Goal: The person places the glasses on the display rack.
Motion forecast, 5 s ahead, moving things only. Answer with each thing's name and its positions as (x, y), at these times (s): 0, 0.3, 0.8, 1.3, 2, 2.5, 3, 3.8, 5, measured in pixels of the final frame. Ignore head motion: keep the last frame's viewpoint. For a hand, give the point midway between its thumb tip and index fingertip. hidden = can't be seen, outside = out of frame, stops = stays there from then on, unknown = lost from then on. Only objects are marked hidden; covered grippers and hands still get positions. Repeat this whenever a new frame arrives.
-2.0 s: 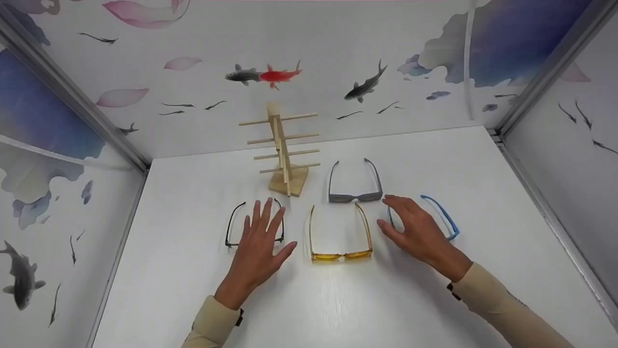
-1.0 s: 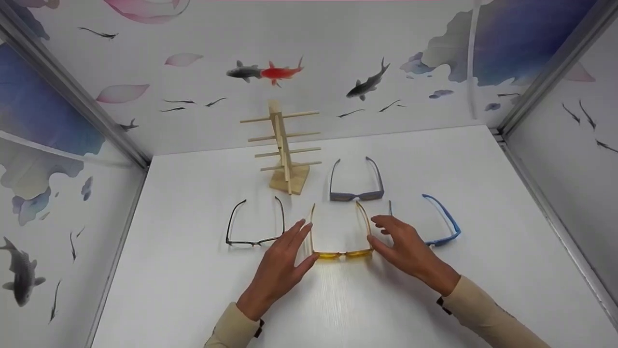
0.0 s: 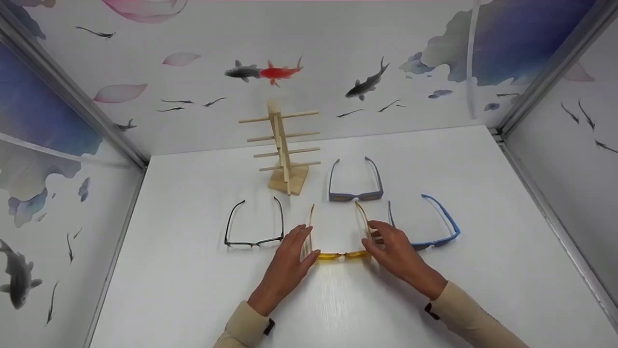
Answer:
yellow-tinted glasses: (342, 255) (342, 255) (342, 255) (342, 255) (342, 255) (341, 255) (341, 254) (336, 246) (309, 230)
left hand: (321, 240) (320, 238) (320, 238) (319, 234) (316, 232) (316, 232) (317, 232) (309, 223) (281, 210)
right hand: (368, 233) (370, 232) (373, 235) (373, 234) (372, 234) (372, 234) (372, 231) (367, 221) (340, 204)

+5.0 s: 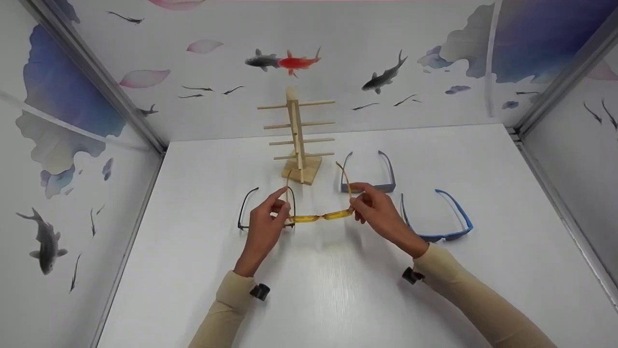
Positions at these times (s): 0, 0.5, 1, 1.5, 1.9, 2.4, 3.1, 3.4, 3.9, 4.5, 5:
yellow-tinted glasses: (321, 217) (313, 204) (308, 192) (306, 185) (304, 180) stops
left hand: (294, 196) (288, 185) (285, 175) (283, 168) (281, 164) (281, 164) (281, 165) (277, 169) (269, 176) (263, 187) (256, 197)
right hand: (352, 194) (344, 183) (338, 173) (336, 169) (334, 167) (334, 167) (333, 167) (338, 170) (339, 179) (330, 195) (319, 209)

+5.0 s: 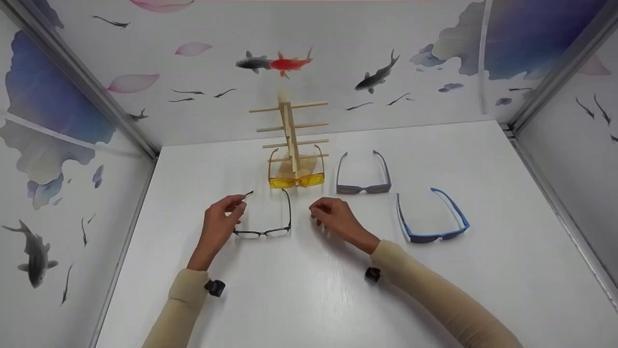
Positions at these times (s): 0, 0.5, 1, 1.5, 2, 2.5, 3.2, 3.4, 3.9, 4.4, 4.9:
thin black-framed glasses: (263, 233) (263, 233) (263, 233) (263, 233) (261, 232) (262, 237) (252, 250) (249, 248) (256, 237) (269, 224) (286, 215)
left hand: (251, 201) (240, 212) (227, 221) (232, 226) (235, 223) (237, 228) (225, 241) (222, 240) (228, 226) (243, 214) (259, 202)
right hand: (315, 211) (305, 217) (298, 222) (294, 226) (292, 223) (292, 226) (284, 234) (282, 231) (289, 219) (304, 209) (320, 200)

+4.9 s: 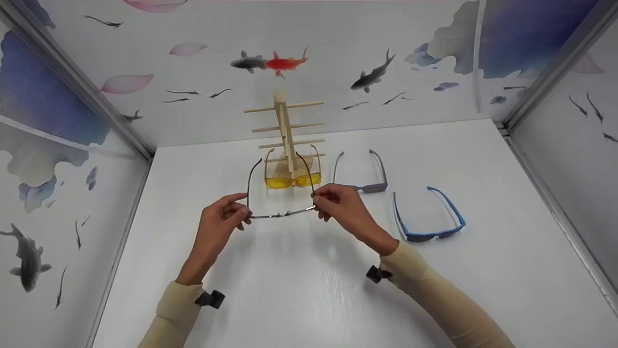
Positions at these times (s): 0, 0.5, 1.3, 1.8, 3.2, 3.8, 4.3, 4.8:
thin black-framed glasses: (282, 216) (291, 203) (292, 188) (292, 182) (291, 164) stops
left hand: (255, 203) (266, 191) (267, 176) (267, 171) (267, 155) (267, 157) (257, 166) (258, 179)
right hand: (316, 200) (325, 191) (326, 177) (324, 172) (322, 153) (321, 154) (337, 160) (349, 170)

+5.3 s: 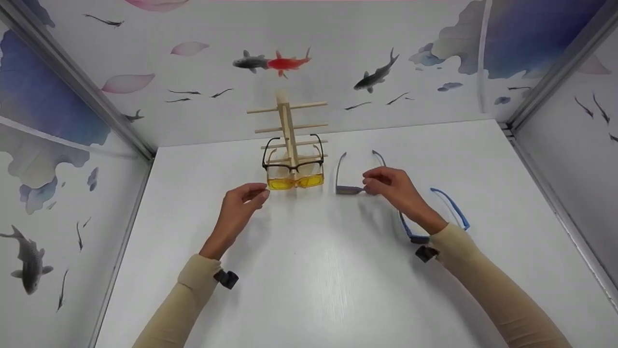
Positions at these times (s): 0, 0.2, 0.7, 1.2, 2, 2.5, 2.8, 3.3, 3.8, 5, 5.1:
blue-framed sunglasses: (439, 236) (439, 236) (439, 236) (439, 236) (439, 236) (439, 236) (439, 236) (439, 236) (441, 237) (431, 232) (426, 232)
left hand: (274, 190) (281, 195) (298, 200) (320, 205) (359, 220) (380, 221) (392, 222) (406, 223) (408, 220) (394, 211) (390, 210)
right hand: (368, 181) (376, 185) (401, 194) (434, 201) (476, 207) (472, 214) (470, 214) (469, 216) (467, 217) (458, 213) (454, 213)

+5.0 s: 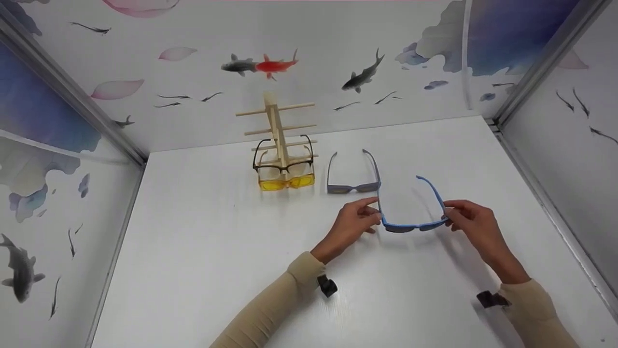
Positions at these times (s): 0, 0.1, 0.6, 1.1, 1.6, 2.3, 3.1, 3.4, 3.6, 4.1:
blue-framed sunglasses: (416, 226) (412, 226) (389, 225) (369, 220) (360, 214) (338, 210) (311, 205) (303, 200) (297, 197) (290, 184)
left hand: (384, 208) (380, 207) (359, 205) (340, 199) (329, 192) (305, 188) (277, 182) (267, 179) (263, 176) (257, 166)
right hand: (447, 208) (443, 208) (420, 206) (401, 201) (393, 194) (373, 189) (347, 181) (338, 176) (333, 172) (325, 161)

